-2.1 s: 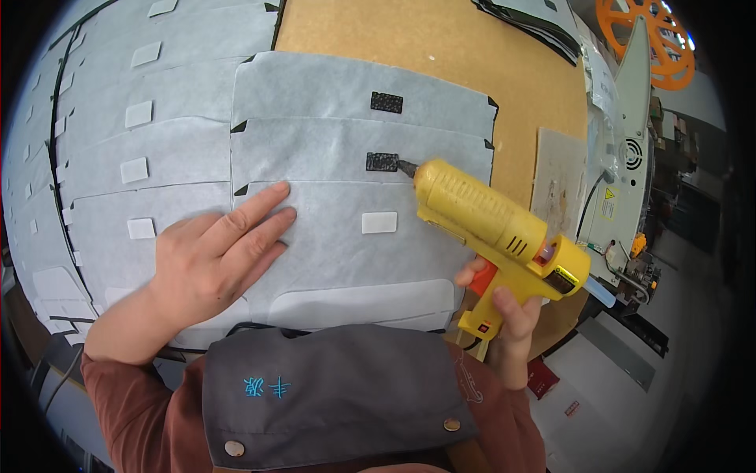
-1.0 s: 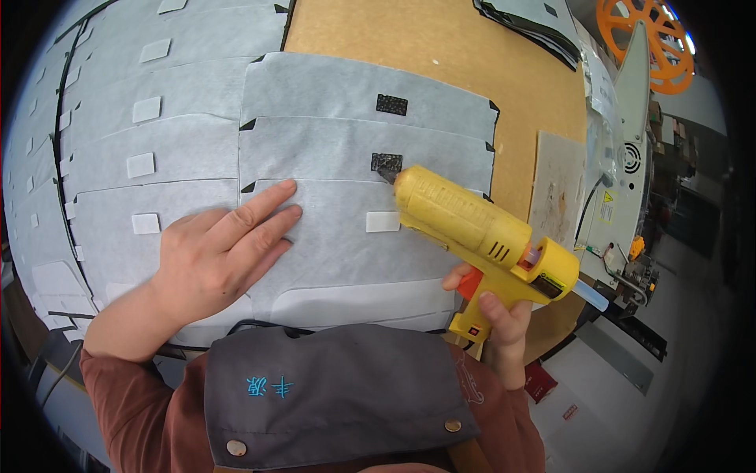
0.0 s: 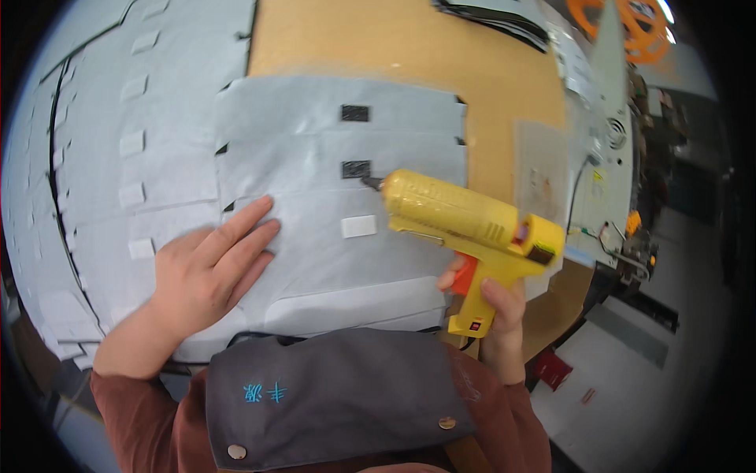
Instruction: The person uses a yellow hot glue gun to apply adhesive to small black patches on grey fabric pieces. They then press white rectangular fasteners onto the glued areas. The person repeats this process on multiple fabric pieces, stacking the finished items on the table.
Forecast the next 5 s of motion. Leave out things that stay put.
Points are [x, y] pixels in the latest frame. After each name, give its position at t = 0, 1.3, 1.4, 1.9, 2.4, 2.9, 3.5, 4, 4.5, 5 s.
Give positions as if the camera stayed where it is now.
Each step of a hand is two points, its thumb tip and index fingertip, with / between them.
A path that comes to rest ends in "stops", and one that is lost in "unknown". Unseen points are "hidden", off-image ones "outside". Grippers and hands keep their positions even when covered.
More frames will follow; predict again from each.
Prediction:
yellow hot glue gun: [478, 229] [552, 217] stops
white rectangular fastener: hidden [335, 380] [343, 381] [370, 362] [385, 329] [365, 261] [345, 167] [351, 165] stops
left hand: [253, 254]/[267, 227] [313, 331]/[390, 312] [315, 335]/[397, 308] [363, 328]/[396, 292] [379, 321]/[384, 338] [372, 269]/[361, 279] [310, 177]/[317, 163] [318, 188]/[344, 170] [318, 189]/[347, 169] [314, 186]/[341, 165]
right hand: [488, 283]/[469, 237] [504, 273]/[511, 273] [456, 318]/[470, 313] [377, 352]/[386, 345] [402, 326]/[402, 325] [377, 249]/[377, 247] [352, 157]/[375, 163] [361, 157]/[384, 160] [375, 210]/[372, 171] [363, 204]/[358, 164]

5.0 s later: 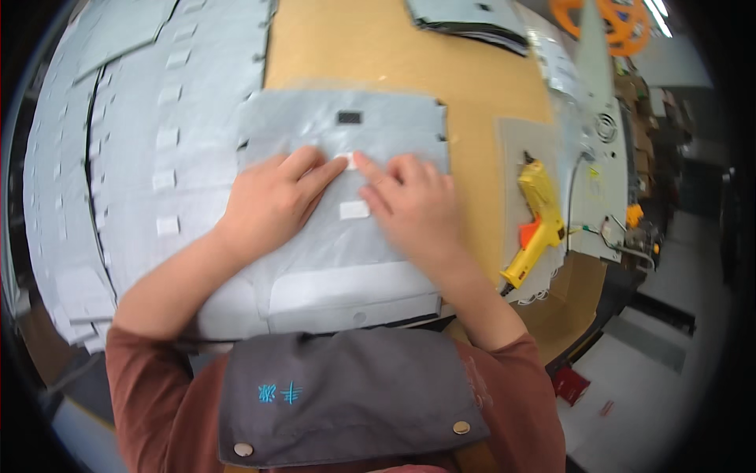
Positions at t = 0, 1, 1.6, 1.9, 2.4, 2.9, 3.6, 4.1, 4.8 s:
yellow hot glue gun: [542, 212] [542, 212] [537, 205] [542, 196] [660, 210] hidden [485, 142] [456, 145] [453, 146]
left hand: [319, 181]/[341, 162] [290, 154]/[315, 139] outside outside outside [365, 366]/[386, 342] [278, 215]/[281, 185] [271, 205]/[272, 167] [270, 207]/[273, 168]
right hand: [362, 197]/[356, 162] [324, 183]/[330, 149] [509, 243]/[533, 243] [527, 235]/[529, 227] [617, 268]/[623, 220] unknown

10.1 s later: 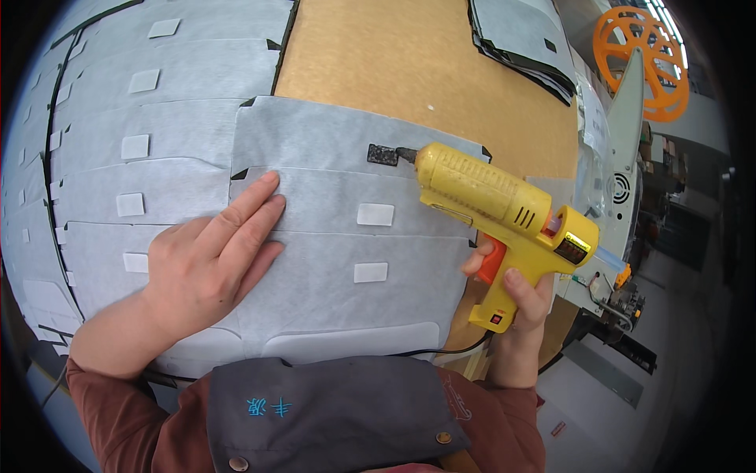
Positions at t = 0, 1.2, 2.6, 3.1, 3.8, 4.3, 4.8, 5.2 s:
yellow hot glue gun: [508, 209] [497, 208] [503, 217] [502, 218] [505, 216] [505, 219] [503, 225] [490, 222]
right hand: [510, 275]/[499, 222] [500, 271]/[491, 214] [504, 277]/[498, 224] [505, 278]/[498, 223] [504, 277]/[498, 224] [506, 280]/[501, 226] [502, 288]/[497, 230] [493, 287]/[484, 229]

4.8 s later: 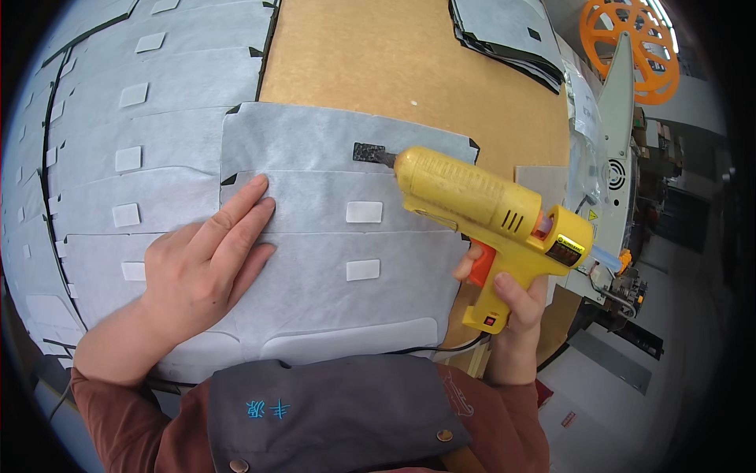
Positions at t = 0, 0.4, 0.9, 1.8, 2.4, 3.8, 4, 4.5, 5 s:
yellow hot glue gun: [495, 216] [482, 215] [493, 217] [587, 253] [545, 235] [548, 249] stops
white rectangular fastener: hidden hidden hidden hidden [266, 355] [375, 376] [362, 370] [351, 367] [348, 365]
left hand: [257, 245]/[262, 207] [252, 249]/[263, 208] [259, 246]/[264, 207] [249, 230]/[266, 198] [272, 374]/[303, 259] [356, 362]/[345, 356] [358, 365]/[341, 358] [347, 362]/[342, 350] [331, 356]/[334, 356]
right hand: [496, 279]/[488, 222] [487, 279]/[475, 222] [494, 279]/[488, 226] [584, 270]/[572, 255] [541, 263]/[533, 269] [383, 365]/[388, 358] [378, 362]/[379, 361] [361, 376]/[363, 361] [360, 368]/[360, 356]

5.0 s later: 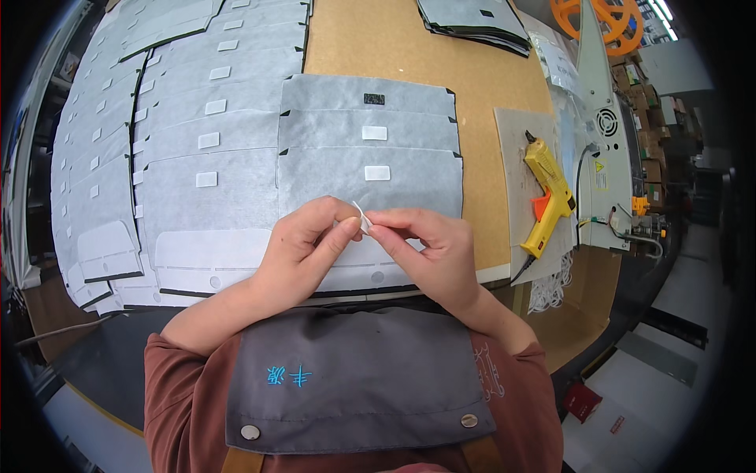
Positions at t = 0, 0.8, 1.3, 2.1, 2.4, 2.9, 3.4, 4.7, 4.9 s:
white rectangular fastener: [374, 132] [374, 132] [374, 132] [374, 132] [374, 132] [374, 132] [374, 132] [401, 126] [414, 129]
white rectangular fastener: [361, 215] [362, 101] [376, 96] [375, 98] [375, 98] [375, 98] [375, 98] [418, 103] [438, 99]
set of overlapping grey fabric pieces: [372, 180] [372, 180] [372, 180] [372, 180] [372, 180] [372, 180] [372, 180] [386, 172] [392, 179]
left hand: [351, 228]/[354, 234] [333, 128]/[334, 122] [347, 115]/[366, 99] [351, 118]/[367, 105] [351, 116]/[367, 104] [345, 112]/[363, 99] [247, 139]/[272, 129] [282, 164]/[264, 135] [318, 186]/[308, 164]
right hand: [374, 234]/[373, 217] [369, 100]/[382, 103] [380, 99]/[395, 105] [393, 133]/[384, 107] [394, 126]/[387, 100] [392, 114]/[387, 97] [325, 61]/[323, 38] [428, 110]/[426, 95] [448, 104]/[443, 90]

